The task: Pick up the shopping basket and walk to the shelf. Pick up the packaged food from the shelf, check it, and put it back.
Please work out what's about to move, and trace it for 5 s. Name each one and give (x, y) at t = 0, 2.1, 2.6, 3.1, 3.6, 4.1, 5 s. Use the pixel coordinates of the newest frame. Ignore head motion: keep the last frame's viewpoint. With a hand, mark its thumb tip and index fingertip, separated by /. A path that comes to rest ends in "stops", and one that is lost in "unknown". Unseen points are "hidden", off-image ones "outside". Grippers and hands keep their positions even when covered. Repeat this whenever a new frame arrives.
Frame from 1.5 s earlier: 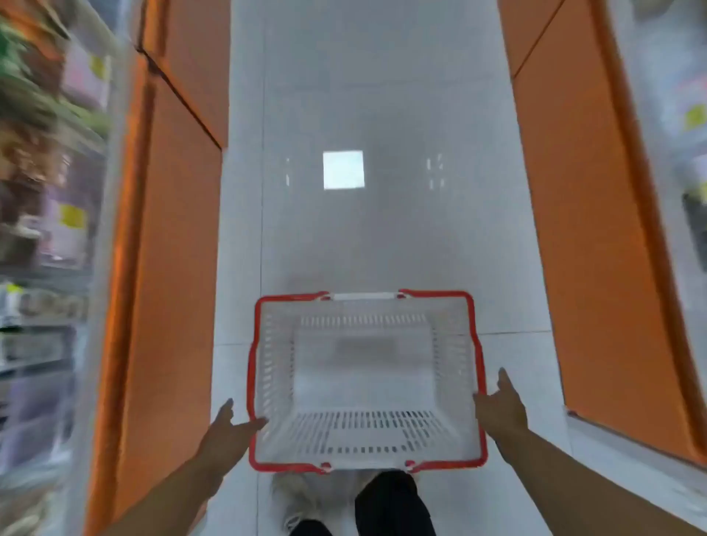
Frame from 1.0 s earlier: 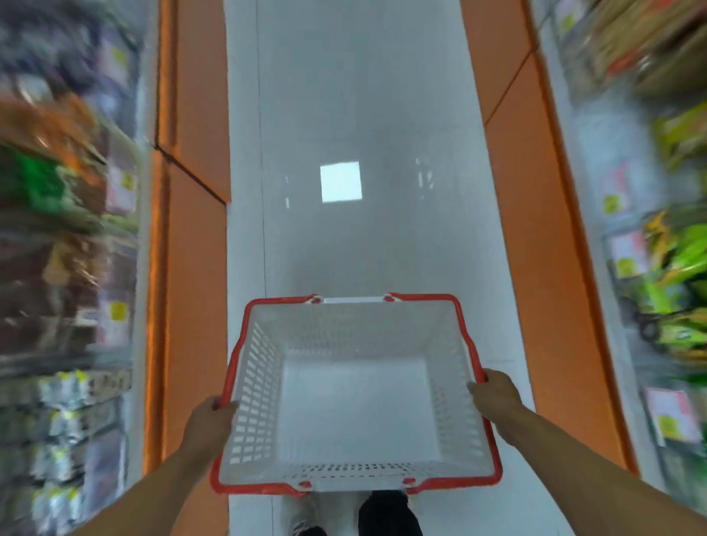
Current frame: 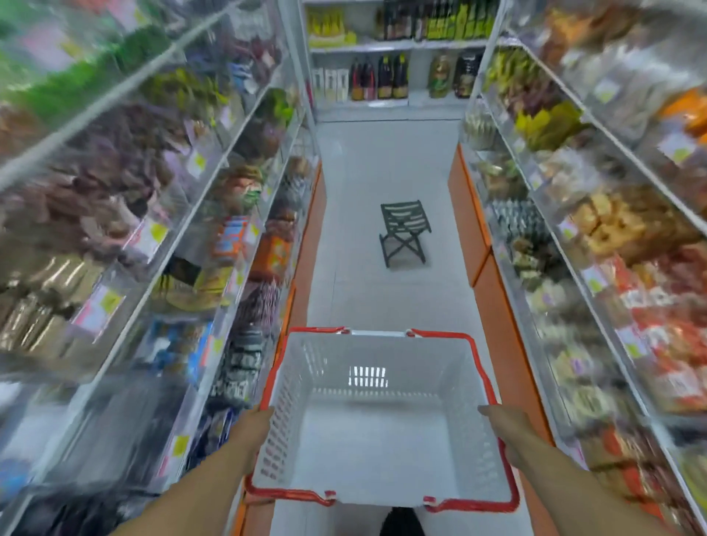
white shopping basket with red rim: (381, 418) (348, 198) (348, 193) (350, 205) (359, 242) (347, 264) (339, 260)
right hand: (478, 413)/(482, 419) (349, 126)/(353, 128) (340, 120)/(341, 125) (344, 128)/(346, 132) (348, 170)/(350, 174) (349, 195)/(347, 199) (329, 196)/(326, 199)

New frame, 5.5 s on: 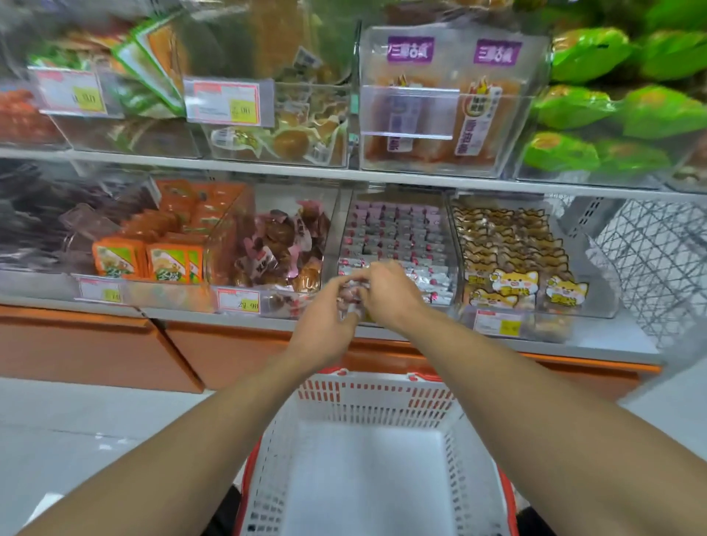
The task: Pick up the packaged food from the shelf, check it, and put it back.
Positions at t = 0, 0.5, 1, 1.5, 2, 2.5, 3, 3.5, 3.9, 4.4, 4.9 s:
small silver snack packet: (355, 292) (362, 251) (362, 247) (367, 264) (370, 258) (351, 259) (370, 248) (370, 239) (362, 252) (349, 271) (347, 279)
left hand: (355, 309)/(354, 275) (348, 269)/(333, 247) (329, 242)/(337, 246) (323, 267)/(325, 272) (353, 260)/(355, 260) (334, 251)/(352, 267) (325, 272)/(329, 269) (352, 316)/(348, 276) (361, 319)/(356, 279) (355, 293)/(340, 260) (354, 297)/(345, 241)
right hand: (363, 285)/(350, 279) (380, 235)/(374, 238) (392, 250)/(394, 249) (382, 276)/(386, 249) (400, 246)/(387, 258) (388, 261)/(384, 231) (379, 248)/(384, 234) (377, 241)/(384, 230) (366, 250)/(372, 239) (353, 279)/(354, 261) (357, 283)/(347, 259)

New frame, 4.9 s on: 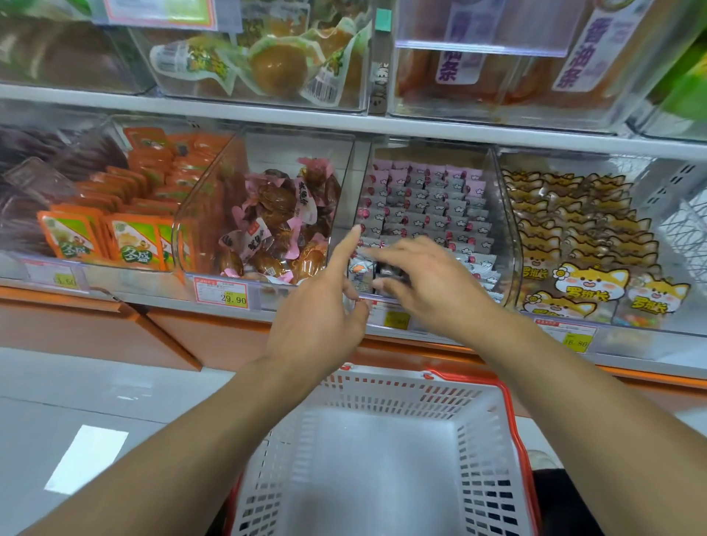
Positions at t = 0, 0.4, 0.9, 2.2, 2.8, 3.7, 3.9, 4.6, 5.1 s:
small silver snack packet: hidden hidden (389, 285) (416, 258) (428, 271) (405, 262) (396, 276) (391, 283) (391, 283)
small silver snack packet: hidden hidden hidden hidden hidden hidden hidden (432, 250) (410, 252)
left hand: (370, 298)/(360, 222) (371, 293)/(371, 242) (368, 314)/(361, 263) (358, 259)/(364, 271) (398, 251)/(396, 254) (384, 324)/(366, 252) (383, 325)/(366, 256) (401, 323)/(388, 256) (348, 259)/(365, 267)
right hand: (374, 277)/(361, 244) (372, 286)/(366, 257) (384, 280)/(384, 259) (476, 259)/(468, 251) (464, 249)/(439, 264) (416, 262)/(421, 246) (396, 285)/(392, 267) (465, 218)/(462, 226) (461, 250)/(460, 250)

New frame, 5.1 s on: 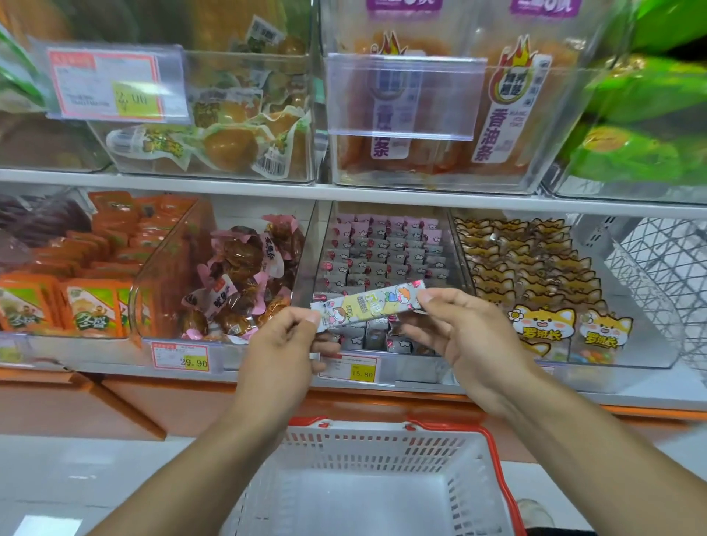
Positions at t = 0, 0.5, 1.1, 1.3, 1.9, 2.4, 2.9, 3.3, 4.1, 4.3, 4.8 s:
small silver snack packet: (369, 305) (374, 318) (370, 325) (374, 318) (382, 325) (375, 341) stops
small silver snack packet: hidden hidden hidden hidden hidden (405, 340) (415, 295) (388, 305) (374, 321) (377, 317) (373, 325)
left hand: (310, 315)/(327, 322) (330, 305)/(335, 299) (342, 312)/(352, 340) (343, 312)/(361, 345) (362, 385)/(350, 311) (371, 390)/(370, 312) (378, 346)/(363, 306) (335, 306)/(347, 313) (315, 318)/(336, 292) (363, 337)/(357, 303) (338, 305)/(366, 340)
right hand: (418, 301)/(415, 301) (411, 312)/(404, 295) (415, 302)/(412, 294) (401, 317)/(405, 292) (389, 329)/(392, 309) (390, 341)/(386, 321) (461, 270)/(454, 275) (430, 299)/(422, 299) (399, 319)/(400, 287) (407, 303)/(397, 296) (392, 335)/(387, 293)

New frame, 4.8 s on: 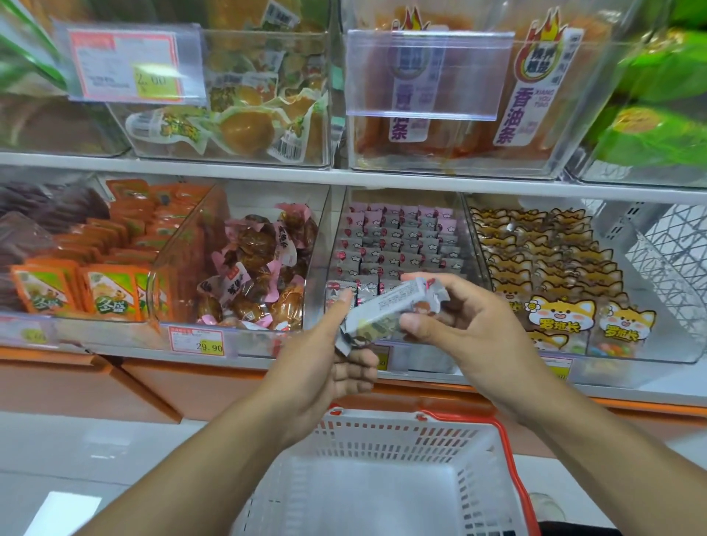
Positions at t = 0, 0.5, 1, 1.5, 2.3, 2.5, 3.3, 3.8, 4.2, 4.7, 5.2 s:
small silver snack packet: (389, 312) (424, 292) (434, 294) (417, 331) stops
small silver snack packet: hidden hidden hidden hidden (443, 311) (456, 275) (393, 303) (401, 303) (399, 306) (433, 296) (452, 310)
left hand: (353, 291)/(380, 328) (385, 317)/(389, 313) (411, 395)/(419, 321) (396, 389)/(399, 322) (418, 399)/(424, 330) (421, 365)/(411, 305) (347, 307)/(353, 302) (380, 315)/(370, 281) (368, 295)/(383, 312) (382, 308)/(395, 351) (426, 395)/(427, 322)
right hand: (407, 322)/(402, 280) (443, 280)/(443, 270) (437, 286)/(450, 259) (411, 332)/(402, 316) (455, 286)/(456, 293) (497, 251)/(498, 255) (435, 301)/(432, 279) (430, 300)/(424, 293) (431, 303)/(421, 286) (447, 285)/(449, 274) (447, 313)/(455, 292)

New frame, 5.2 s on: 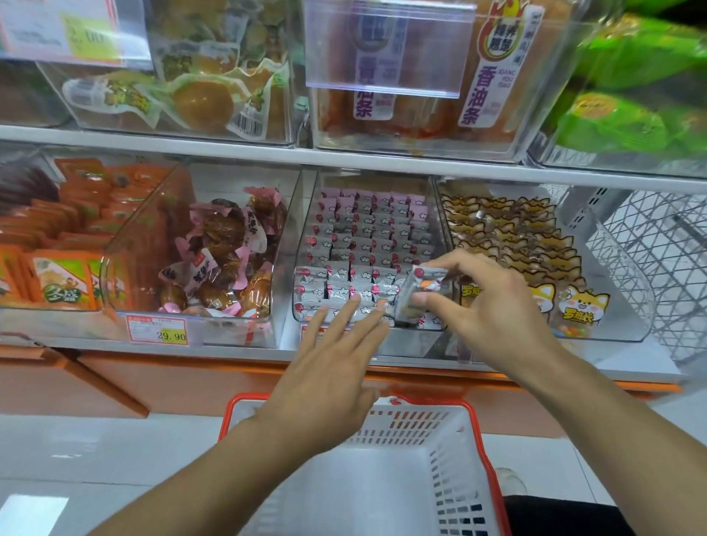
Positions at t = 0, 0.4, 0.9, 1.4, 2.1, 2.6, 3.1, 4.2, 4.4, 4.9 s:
small silver snack packet: (419, 294) (412, 317) (408, 317) (408, 317) hidden hidden hidden hidden hidden hidden
small silver snack packet: hidden hidden (431, 315) (459, 249) (368, 290) (362, 301) (366, 308) (438, 300) (430, 317) (427, 317)
left hand: (394, 378)/(395, 306) (388, 375)/(393, 308) (402, 394)/(416, 322) (410, 387)/(414, 331) (298, 288)/(319, 287) (309, 278)/(318, 275) (335, 288)/(353, 306) (408, 380)/(413, 307) (404, 379)/(411, 307) (408, 383)/(419, 315)
right hand: (414, 297)/(422, 276) (402, 324)/(399, 300) (429, 313)/(426, 316) (502, 225)/(506, 235) (421, 283)/(416, 284) (397, 295)/(397, 279) (407, 286)/(391, 269) (430, 300)/(439, 283) (426, 318)/(416, 303) (432, 296)/(420, 293)

